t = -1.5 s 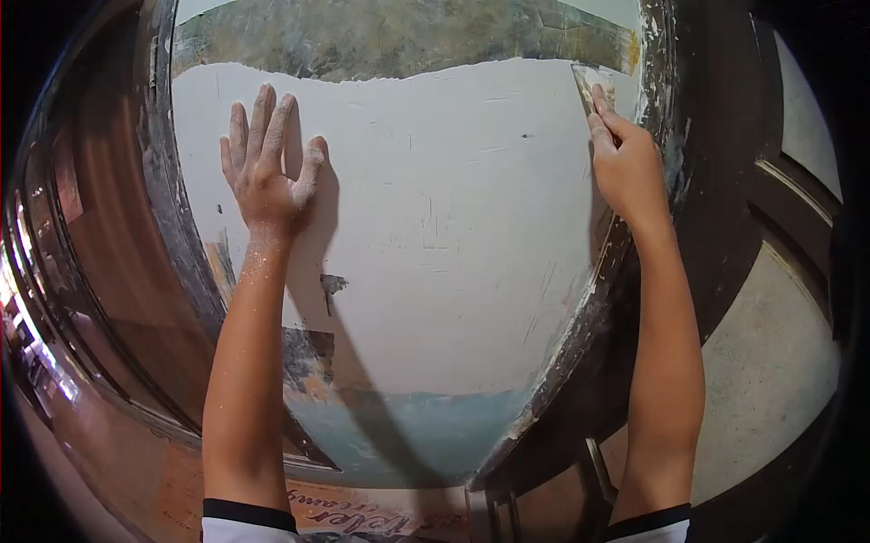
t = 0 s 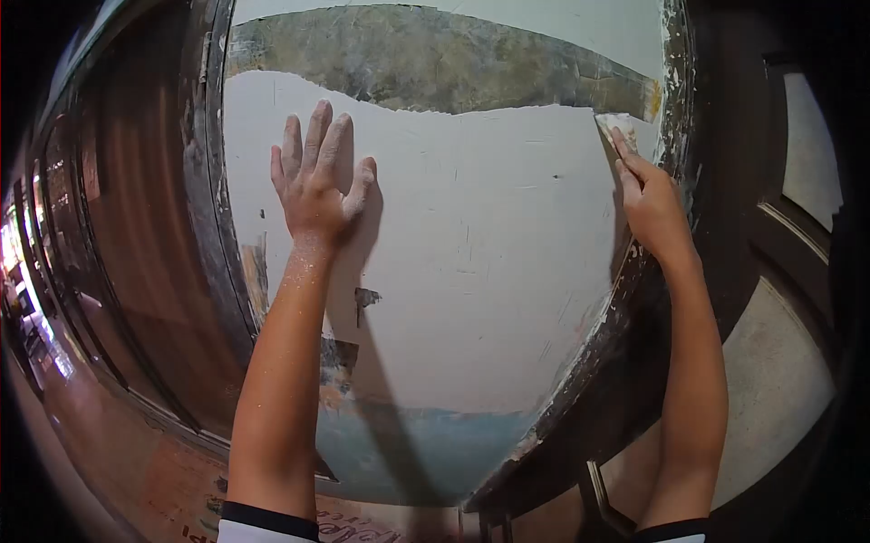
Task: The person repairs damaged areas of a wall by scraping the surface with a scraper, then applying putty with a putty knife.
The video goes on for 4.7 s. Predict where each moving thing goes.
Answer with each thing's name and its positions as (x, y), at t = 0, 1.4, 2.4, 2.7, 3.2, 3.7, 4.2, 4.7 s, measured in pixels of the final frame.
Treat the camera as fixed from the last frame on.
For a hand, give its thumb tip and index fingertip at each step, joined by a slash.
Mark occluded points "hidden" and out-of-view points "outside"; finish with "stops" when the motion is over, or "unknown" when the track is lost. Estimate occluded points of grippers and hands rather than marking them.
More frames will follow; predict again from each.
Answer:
left hand: (364, 162)/(344, 117) (374, 266)/(347, 119) stops
right hand: (621, 159)/(616, 126) (624, 168)/(614, 146) (613, 168)/(602, 150) (617, 168)/(609, 148) (610, 180)/(604, 155) (603, 175)/(598, 147) (604, 177)/(599, 153) (608, 176)/(600, 159)

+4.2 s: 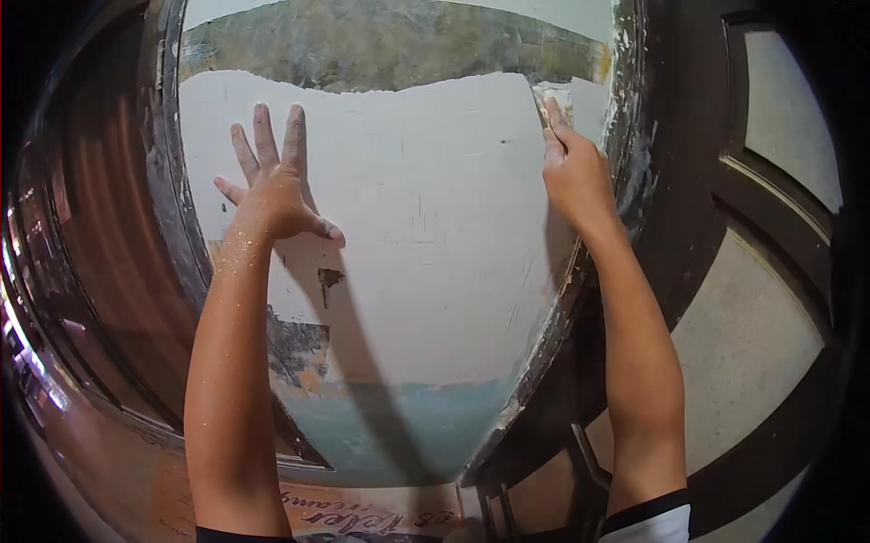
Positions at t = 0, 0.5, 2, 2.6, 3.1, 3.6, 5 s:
metal scraper: (555, 107) (555, 107) (563, 108) (569, 98) (573, 101) (577, 104) (592, 94)
right hand: (552, 139)/(547, 116) (557, 137)/(549, 122) (561, 130)/(558, 108) (563, 119)/(563, 95) (566, 117)/(569, 96) (570, 119)/(569, 102) (584, 110)/(585, 97)

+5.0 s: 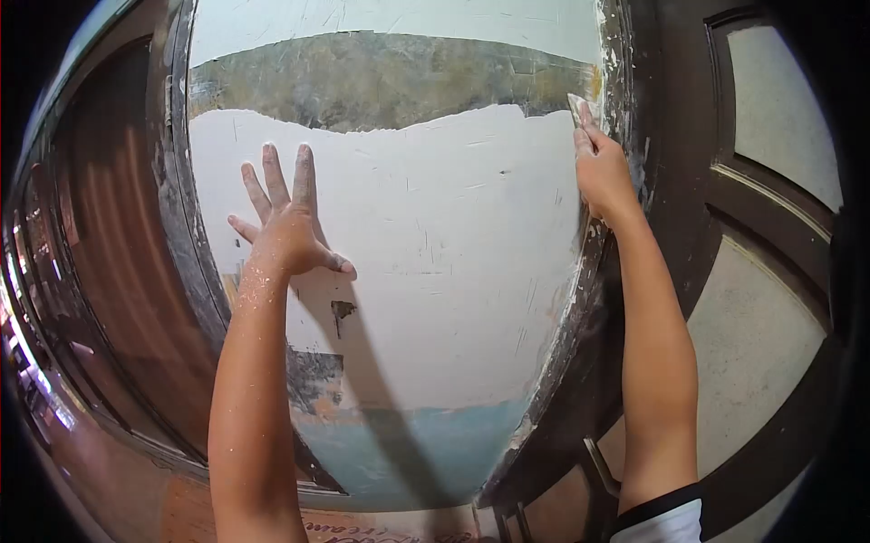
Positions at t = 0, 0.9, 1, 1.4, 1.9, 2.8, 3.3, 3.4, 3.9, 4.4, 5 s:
metal scraper: (585, 117) (584, 123) (586, 115) (587, 105) (585, 109) (580, 127) (583, 123) (581, 126) (583, 128) (580, 135) (580, 137)
right hand: (577, 134)/(578, 120) (577, 142)/(577, 125) (578, 127)/(577, 113) (578, 118)/(578, 103) (578, 127)/(579, 106) (574, 149)/(578, 124) (576, 147)/(577, 134) (574, 142)/(576, 128) (575, 152)/(576, 131) stops

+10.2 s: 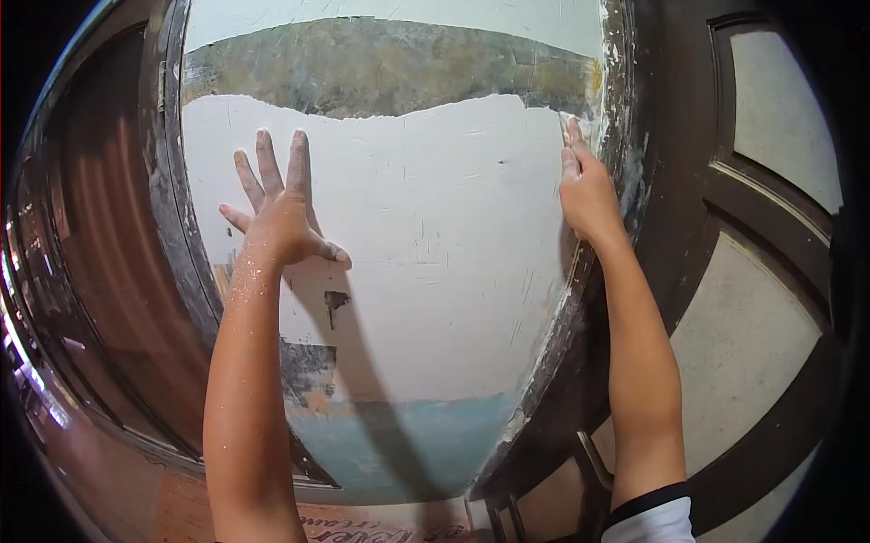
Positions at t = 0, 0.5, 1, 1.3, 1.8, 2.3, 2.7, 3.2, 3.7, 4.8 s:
right hand: (566, 151)/(566, 131) (571, 145)/(576, 122) (568, 160)/(569, 148) (571, 156)/(577, 133) (571, 154)/(572, 141) (571, 156)/(575, 133) (566, 156)/(566, 144) (566, 166)/(566, 156) (563, 169)/(568, 148) (570, 163)/(573, 137)

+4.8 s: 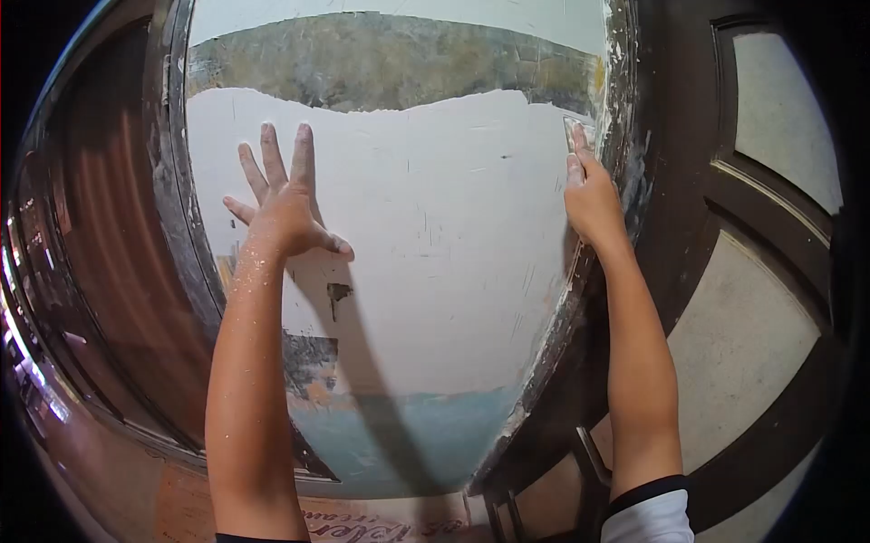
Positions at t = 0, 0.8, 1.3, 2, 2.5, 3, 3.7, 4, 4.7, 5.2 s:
right hand: (573, 159)/(575, 133) (579, 162)/(577, 154) (574, 162)/(579, 138) (566, 161)/(569, 131) (566, 150)/(564, 139) (560, 157)/(558, 139) (570, 151)/(567, 141) stops

